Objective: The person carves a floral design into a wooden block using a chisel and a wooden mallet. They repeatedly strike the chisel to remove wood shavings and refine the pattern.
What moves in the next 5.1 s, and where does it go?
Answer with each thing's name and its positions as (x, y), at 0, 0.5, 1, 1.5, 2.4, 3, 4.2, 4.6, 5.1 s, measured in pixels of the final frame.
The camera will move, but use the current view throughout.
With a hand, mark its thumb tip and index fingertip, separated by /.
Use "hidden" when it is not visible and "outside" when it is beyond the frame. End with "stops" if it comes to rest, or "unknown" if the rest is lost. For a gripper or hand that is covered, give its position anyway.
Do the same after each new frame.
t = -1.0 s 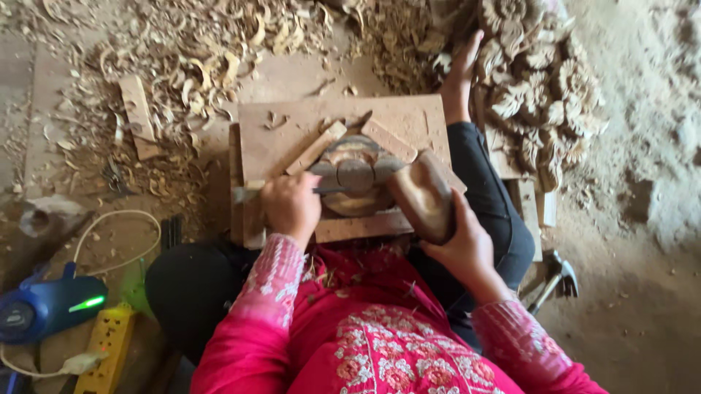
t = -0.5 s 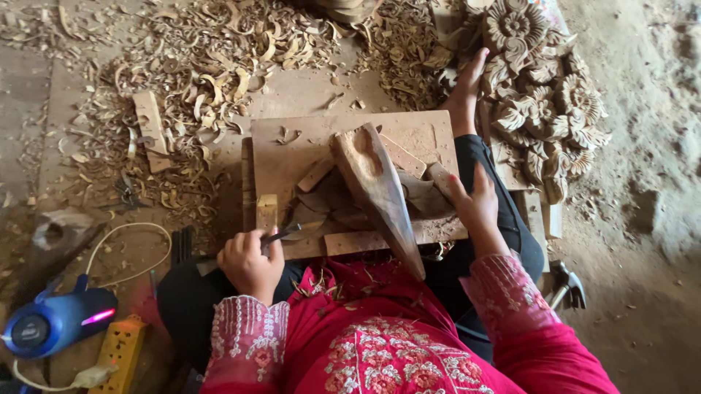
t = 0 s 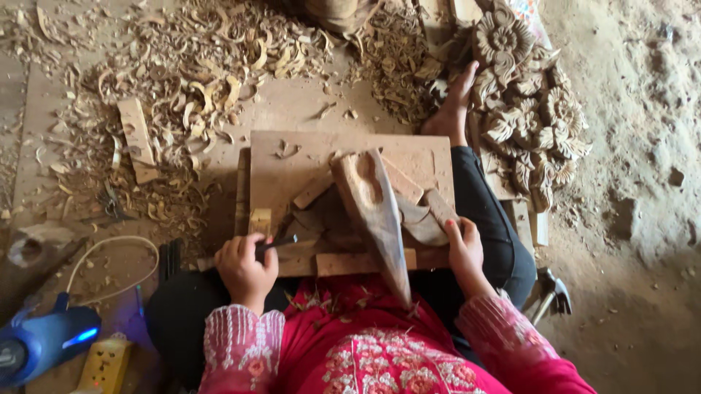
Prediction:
wooden mallet: (370, 213) (362, 192) (442, 222) (444, 219) (439, 137) (426, 111) (441, 68) (405, 91) (452, 95)
metal chisel: (272, 244) (265, 237) (397, 240) (411, 163) (393, 142) (375, 128) (351, 113) (358, 118) (374, 137)
left hand: (268, 242)/(260, 239) (264, 241)/(255, 236) (406, 249)/(395, 237) (411, 160)/(403, 168) (396, 133)/(391, 152) (375, 121)/(376, 136) (346, 117)/(350, 133) (353, 121)/(358, 139) (370, 135)/(369, 154)
right hand: (448, 220)/(459, 217) (354, 235)/(386, 175) (437, 262)/(474, 213) (441, 261)/(473, 208) (443, 169)/(487, 119) (446, 149)/(481, 94) (433, 115)/(475, 50) (410, 136)/(446, 75) (427, 137)/(477, 91)

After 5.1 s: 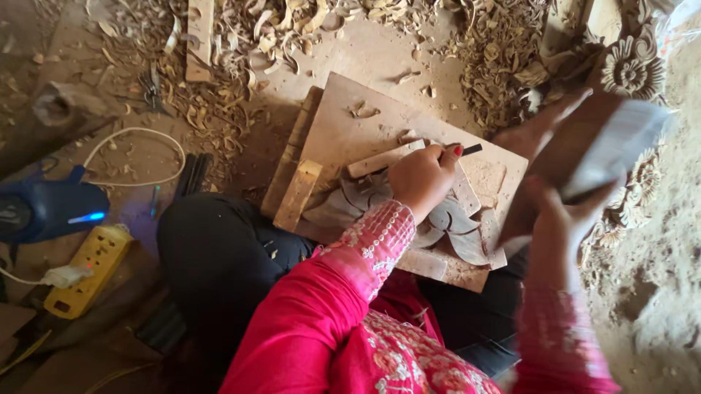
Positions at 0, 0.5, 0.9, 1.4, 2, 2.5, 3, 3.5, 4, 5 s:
wooden mallet: (586, 159) (506, 204) (518, 243) (492, 259) (476, 264) (457, 273) (508, 239) (490, 241) (603, 163) (521, 121)
metal chisel: (460, 153) (459, 185) (462, 203) (456, 223) (436, 233) (420, 227) (477, 279) (492, 171) (484, 135) (462, 117)
left hand: (458, 150)/(443, 168) (467, 176)/(444, 187) (466, 197)/(441, 203) (463, 222)/(433, 219) (448, 236)/(419, 228) (428, 235)/(397, 229) (472, 296)/(474, 283) (490, 169)/(480, 171) (478, 136)/(467, 151) (470, 122)/(455, 135)
right hand: (521, 184)/(603, 161) (501, 233)/(548, 196) (511, 266)/(537, 219) (491, 292)/(533, 250) (461, 307)/(525, 259) (436, 314)/(483, 266) (479, 275)/(554, 233) (465, 279)/(526, 244) (531, 207)/(626, 174) (514, 174)/(575, 114)

